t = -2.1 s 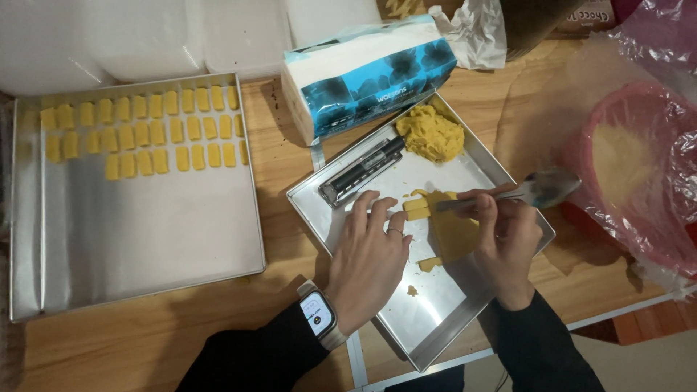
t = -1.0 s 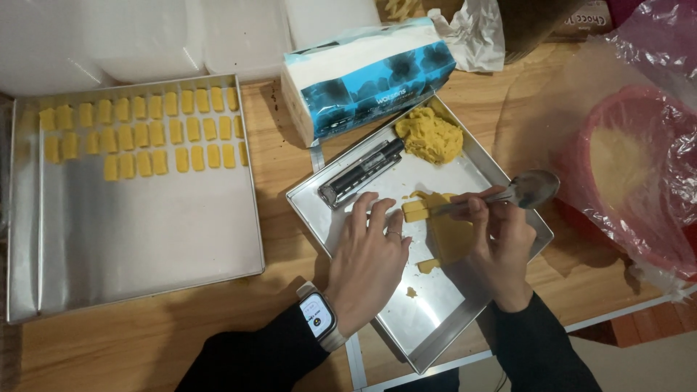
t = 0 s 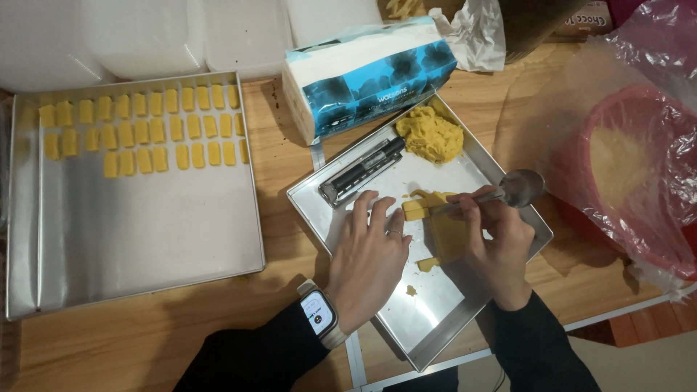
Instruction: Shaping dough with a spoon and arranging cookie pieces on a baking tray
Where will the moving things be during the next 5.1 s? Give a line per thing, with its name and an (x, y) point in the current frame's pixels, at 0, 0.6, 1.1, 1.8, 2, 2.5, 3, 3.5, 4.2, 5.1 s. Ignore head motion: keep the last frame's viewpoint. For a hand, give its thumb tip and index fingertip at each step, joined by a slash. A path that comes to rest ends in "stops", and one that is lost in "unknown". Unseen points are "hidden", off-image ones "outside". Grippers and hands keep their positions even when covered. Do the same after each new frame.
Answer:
right hand: (467, 202)/(470, 196) (466, 200)/(470, 198) (475, 195)/(480, 192) (478, 193)/(483, 185) (476, 192)/(478, 184) (471, 193)/(472, 183) (468, 194)/(470, 186) (467, 194)/(470, 190) (467, 197)/(470, 186) (464, 197)/(464, 193)

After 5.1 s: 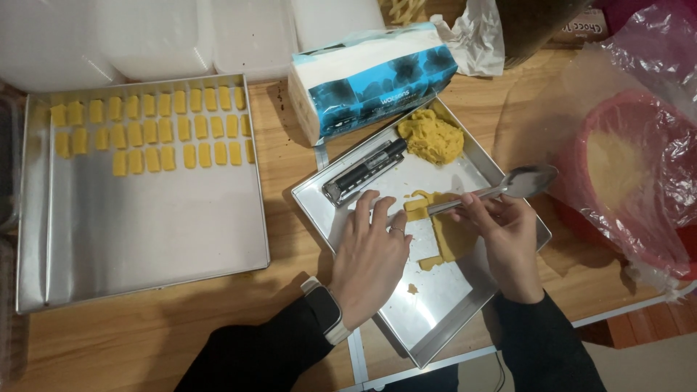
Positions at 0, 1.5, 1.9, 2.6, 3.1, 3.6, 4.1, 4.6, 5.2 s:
metal spoon: (493, 193) (489, 194) (485, 193) (474, 202) (467, 205) (467, 204) (481, 205) stops
rectangular yellow dough piece: (416, 215) (416, 217) (417, 227) (409, 226) (407, 231) (413, 233) (449, 259) (442, 268) (424, 232)
left hand: (405, 235)/(401, 214) (404, 235)/(399, 214) (420, 239)/(411, 216) (423, 235)/(413, 218) (421, 238)/(413, 217) (424, 247)/(423, 220) (438, 288)/(457, 244) (439, 289)/(451, 249) (423, 247)/(420, 214)
right hand: (463, 196)/(464, 192) (462, 202)/(464, 192) (462, 203)/(467, 190) (479, 192)/(464, 189) (474, 195)/(463, 192) (475, 193)/(468, 191) (488, 188)/(491, 176) (479, 193)/(483, 170) (495, 195)/(504, 184)

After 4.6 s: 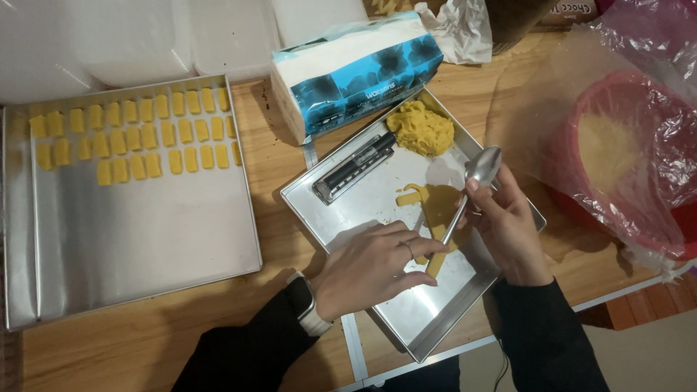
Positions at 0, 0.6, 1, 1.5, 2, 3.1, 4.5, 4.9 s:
rectangular yellow dough piece: (436, 262) (417, 227) (408, 228) stops
left hand: (433, 284)/(443, 243) (415, 242)/(411, 210) (417, 238)/(412, 214) (417, 240)/(412, 214) (416, 237)/(414, 214) (422, 243)/(419, 219) stops
right hand: (471, 185)/(474, 160) (487, 185)/(495, 173) (483, 187)/(490, 177) (481, 187)/(488, 177) (480, 187)/(487, 178) (482, 184)/(488, 179) (484, 191)/(482, 182) (482, 189)/(482, 182)

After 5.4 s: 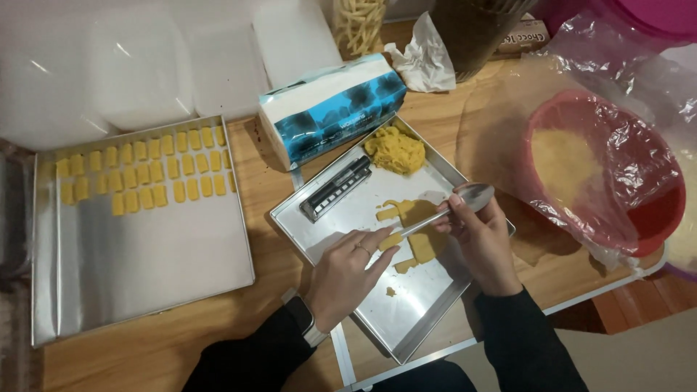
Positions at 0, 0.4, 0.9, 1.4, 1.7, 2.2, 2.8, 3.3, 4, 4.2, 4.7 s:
rectangular yellow dough piece: (390, 242) (410, 264) (404, 268) (403, 267) (398, 246) (383, 210) (381, 216) (370, 234) (376, 235) stops
left hand: (398, 254)/(391, 228) (409, 288)/(416, 234) (401, 286)/(412, 251) (400, 282)/(408, 251) (401, 270)/(389, 213) (383, 236)/(365, 205) (387, 239)/(367, 207) (385, 238)/(377, 218) (385, 241)/(385, 221) stops
right hand: (455, 200)/(453, 193) (454, 194)/(451, 188) (447, 198)/(443, 186) (448, 198)/(444, 187) (457, 195)/(456, 184) (458, 196)/(465, 190) (456, 198)/(461, 191) (440, 208)/(445, 201) stops

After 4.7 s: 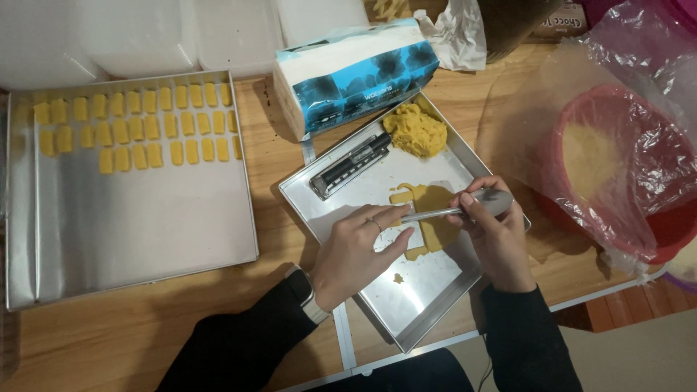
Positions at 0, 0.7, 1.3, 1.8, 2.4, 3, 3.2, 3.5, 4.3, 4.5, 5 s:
metal spoon: (451, 211) (452, 211) (456, 211) (458, 208) (464, 205) (465, 199) stops
rectangular yellow dough piece: (393, 221) (392, 221) (397, 224) (401, 225) (401, 220) (313, 153) (107, 93) (36, 125) (77, 156) (85, 164) (89, 163)
left hand: (410, 231)/(409, 208) (403, 229)/(404, 209) (408, 231)/(410, 212) (408, 234)/(409, 213) (408, 231)/(409, 213) (329, 166)/(322, 137) (153, 100)/(134, 80) (73, 119)/(59, 114) (85, 148)/(84, 151) stops
right hand: (466, 195)/(469, 186) (468, 194)/(471, 186) (474, 190)/(477, 184) (479, 187)/(480, 180) (487, 186)/(492, 181) (493, 185)/(499, 182) (493, 180)/(498, 181) stops

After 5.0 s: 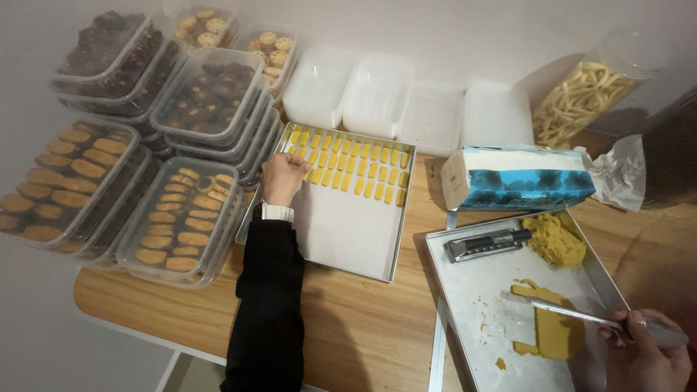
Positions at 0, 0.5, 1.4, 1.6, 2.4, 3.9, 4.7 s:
metal spoon: (595, 319) (595, 320) (598, 319) (598, 319) (617, 308) (630, 290) (631, 290)
left hand: (308, 166)/(305, 168) (308, 166)/(304, 170) (306, 168)/(306, 167) (305, 167)/(305, 167) (392, 153)/(388, 139) (532, 300)/(533, 283) (532, 296)/(530, 281)
right hand: (631, 313)/(637, 314) (632, 312)/(639, 314) (632, 311)/(638, 315) (632, 313)/(636, 315) (632, 321)/(649, 305) (660, 280)/(652, 275) (635, 280)/(644, 273)

